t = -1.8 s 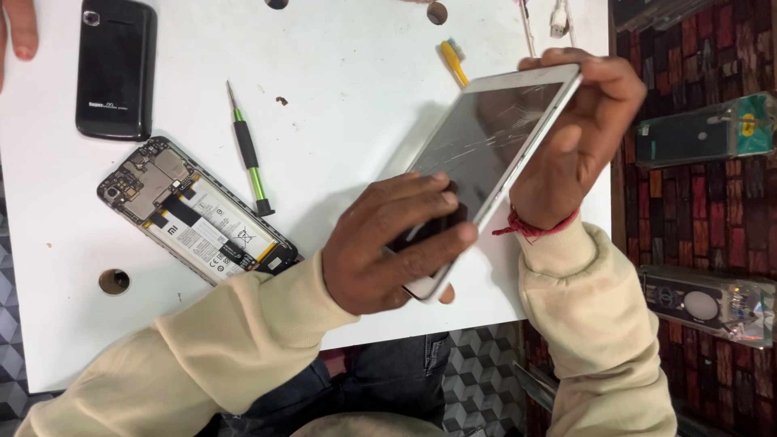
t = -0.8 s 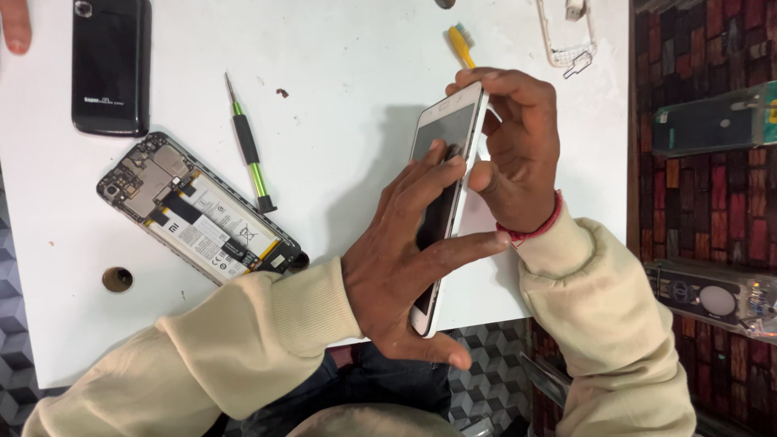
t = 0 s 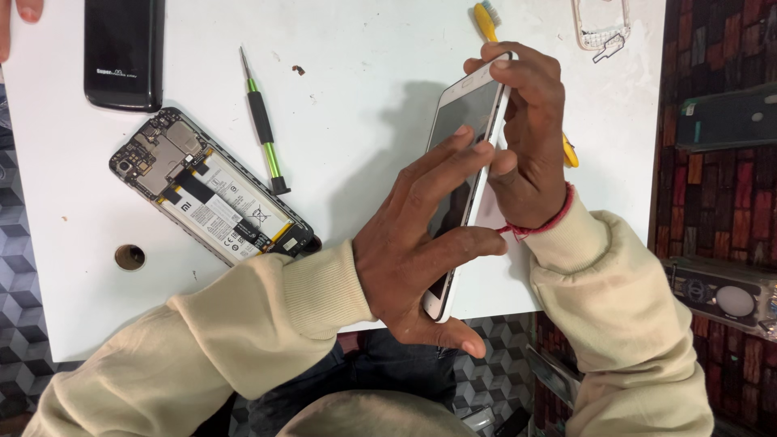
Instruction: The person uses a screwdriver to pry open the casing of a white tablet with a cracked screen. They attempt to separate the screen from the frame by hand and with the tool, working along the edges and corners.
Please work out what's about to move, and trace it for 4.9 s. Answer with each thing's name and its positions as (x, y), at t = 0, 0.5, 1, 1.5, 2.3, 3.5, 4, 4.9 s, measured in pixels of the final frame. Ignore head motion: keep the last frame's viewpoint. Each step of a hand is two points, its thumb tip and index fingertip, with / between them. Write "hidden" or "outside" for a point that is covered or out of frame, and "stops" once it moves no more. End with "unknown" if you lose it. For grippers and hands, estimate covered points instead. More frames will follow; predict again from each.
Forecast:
white tablet with cracked screen: (464, 176) (464, 175) (461, 175) (463, 177) (469, 176) (452, 202) (428, 209) (418, 238)
left hand: (480, 353)/(496, 237) (487, 336)/(491, 216) (482, 347)/(489, 185) (484, 350)/(492, 190) (478, 366)/(481, 193) (467, 200)/(467, 112) (456, 189)/(458, 107) (467, 192)/(452, 119)
right hand: (495, 160)/(498, 77) (486, 206)/(517, 154) (439, 321)/(453, 309) (423, 282)/(447, 316) (430, 310)/(445, 321) (386, 325)/(398, 331) (362, 361)/(384, 348) (339, 400)/(403, 369)

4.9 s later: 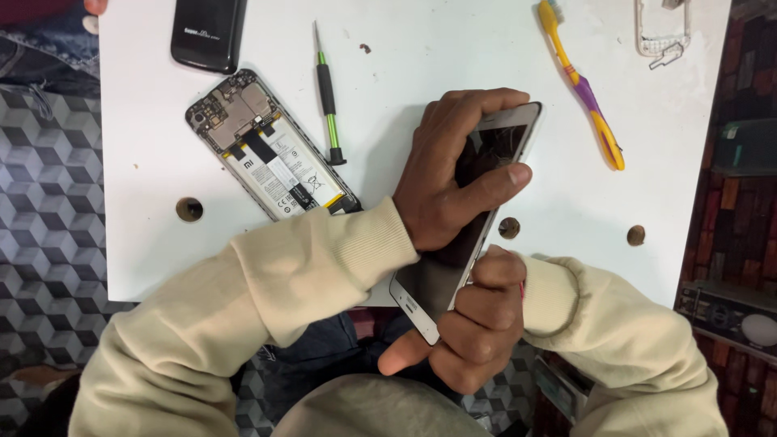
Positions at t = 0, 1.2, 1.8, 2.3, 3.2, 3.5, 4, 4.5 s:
white tablet with cracked screen: (467, 218) (461, 215) (462, 215) (472, 201) (459, 218) (446, 229) (449, 228) (466, 226)
left hand: (521, 179)/(512, 108) (504, 168)/(498, 107) (471, 136)/(487, 101) (484, 121)/(490, 97) (477, 128)/(490, 105) (482, 133)/(490, 110) (483, 123)/(487, 104) (498, 135)/(500, 105)
right hand: (374, 363)/(439, 342) (383, 365)/(431, 350) (405, 378)/(438, 358) (413, 349)/(434, 343) (386, 349)/(427, 345) (370, 359)/(427, 344) (381, 375)/(441, 350) (401, 362)/(453, 347)

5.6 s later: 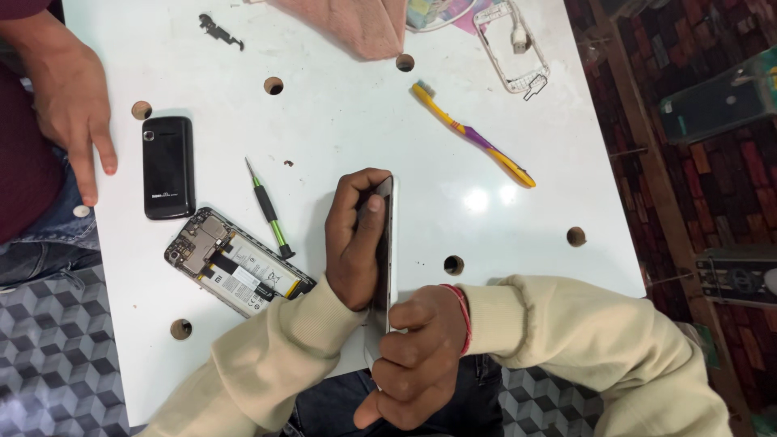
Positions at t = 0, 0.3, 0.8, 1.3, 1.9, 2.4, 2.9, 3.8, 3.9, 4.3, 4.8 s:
white tablet with cracked screen: (385, 273) (384, 276) (378, 284) (376, 280) (376, 277) (377, 279) (376, 277) (358, 278) (357, 273) (349, 271) (342, 269)
left hand: (378, 196)/(389, 178) (393, 210)/(395, 181) (385, 211)/(388, 183) (362, 193)/(371, 176) (361, 192)/(372, 174) (358, 192)/(371, 175) (356, 192)/(369, 172) (92, 73)/(42, 62) (147, 80)/(117, 79) (378, 193)/(367, 161) (347, 164)/(344, 176)
right hand: (355, 412)/(382, 388) (365, 422)/(382, 385) (387, 429)/(386, 361) (384, 424)/(380, 354) (383, 430)/(387, 349) (382, 435)/(384, 355) (381, 425)/(382, 366) (385, 386)/(382, 340) (385, 376)/(382, 338) (376, 347)/(377, 341) (369, 354)/(384, 351)

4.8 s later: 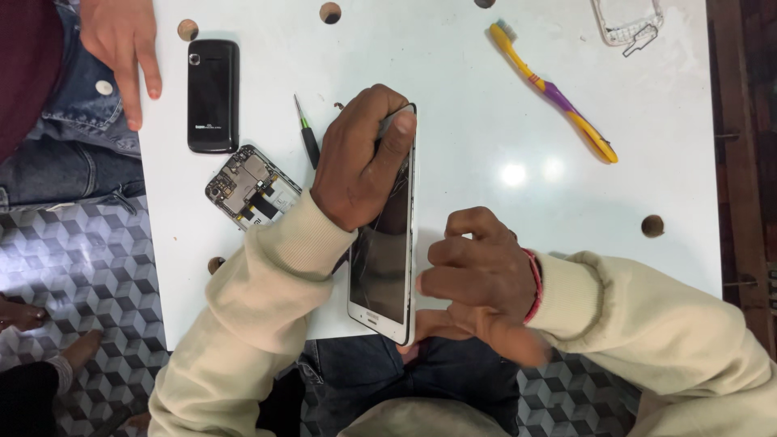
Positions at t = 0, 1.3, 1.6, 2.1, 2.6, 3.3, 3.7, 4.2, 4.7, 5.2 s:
white tablet with cracked screen: (387, 231) (386, 229) (388, 228) (401, 242) (404, 256) (345, 193) (373, 82) (429, 59) (441, 49) (434, 46)
left hand: (406, 114)/(399, 129) (391, 115)/(393, 128) (383, 114)/(388, 133) (403, 121)/(412, 144) (415, 135)/(430, 153) (211, 111)/(275, 111) (215, 87)/(261, 62) (312, 97)/(315, 26) (340, 123)/(335, 29) (340, 116)/(333, 22)
right hand: (404, 323)/(426, 325) (397, 324)/(407, 334) (409, 321)/(413, 342) (406, 346)/(407, 312) (448, 202)/(437, 200) (434, 264)/(420, 190) (473, 99)/(466, 74) (529, 81)/outside (539, 68)/outside (542, 67)/outside

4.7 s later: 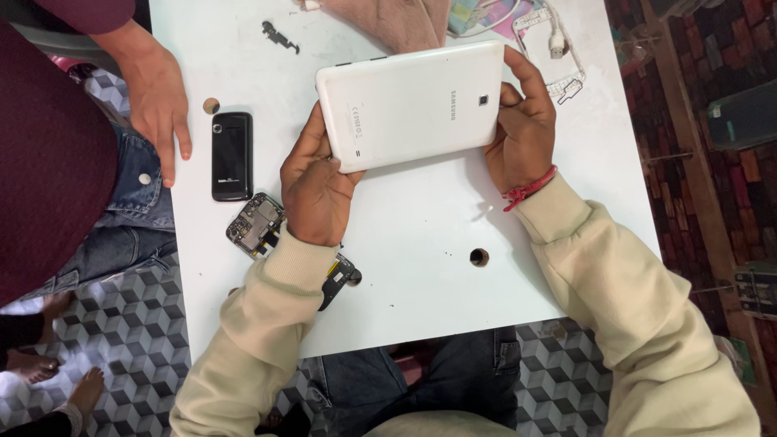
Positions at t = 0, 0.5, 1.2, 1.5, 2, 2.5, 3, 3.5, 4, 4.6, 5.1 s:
white tablet with cracked screen: (413, 107) (408, 105) (396, 108) (414, 136) (416, 140) (411, 142) (378, 122) (382, 124) (401, 146) (406, 162) (414, 189)
left hand: (336, 168)/(329, 97) (335, 163)/(328, 92) (340, 148)/(312, 107) (349, 156)/(336, 165) (352, 165)/(341, 178) (346, 159)/(341, 164) (334, 145)/(311, 117) (337, 150)/(323, 135) (350, 172)/(337, 155) (383, 205)/(387, 195) (406, 234)/(424, 227)
right hand: (494, 116)/(501, 49) (496, 115)/(497, 47) (493, 102)/(469, 88) (484, 105)/(481, 85) (494, 96)/(480, 78) (487, 104)/(479, 81) (481, 115)/(446, 117) (485, 113)/(451, 111) (461, 135)/(445, 109) (426, 201)/(483, 166) (414, 260)/(474, 243)

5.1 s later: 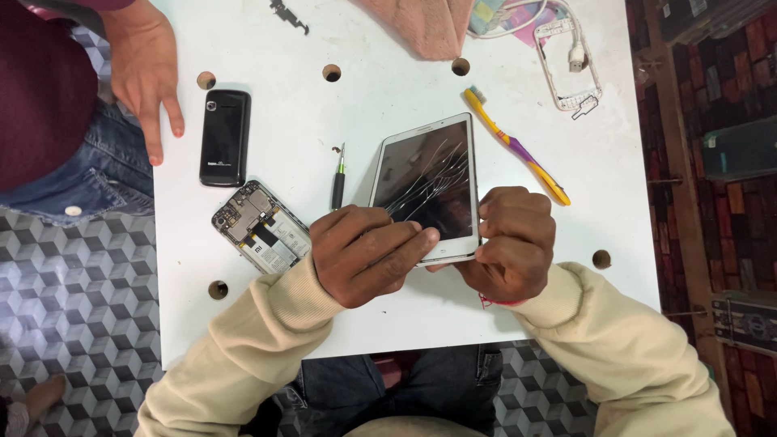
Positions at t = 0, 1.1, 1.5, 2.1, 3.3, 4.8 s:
white tablet with cracked screen: (425, 188) (426, 196) (412, 212) (427, 227) stops
left hand: (411, 234)/(434, 231) (413, 235)/(410, 221) (433, 263)/(415, 235) (431, 238)/(436, 202) (435, 244)/(432, 203) (432, 237)/(431, 204)
right hand: (415, 262)/(484, 252) (431, 262)/(492, 248) (449, 286)/(472, 246) (435, 280)/(471, 286) (445, 241)/(502, 251) (469, 237)/(487, 264)

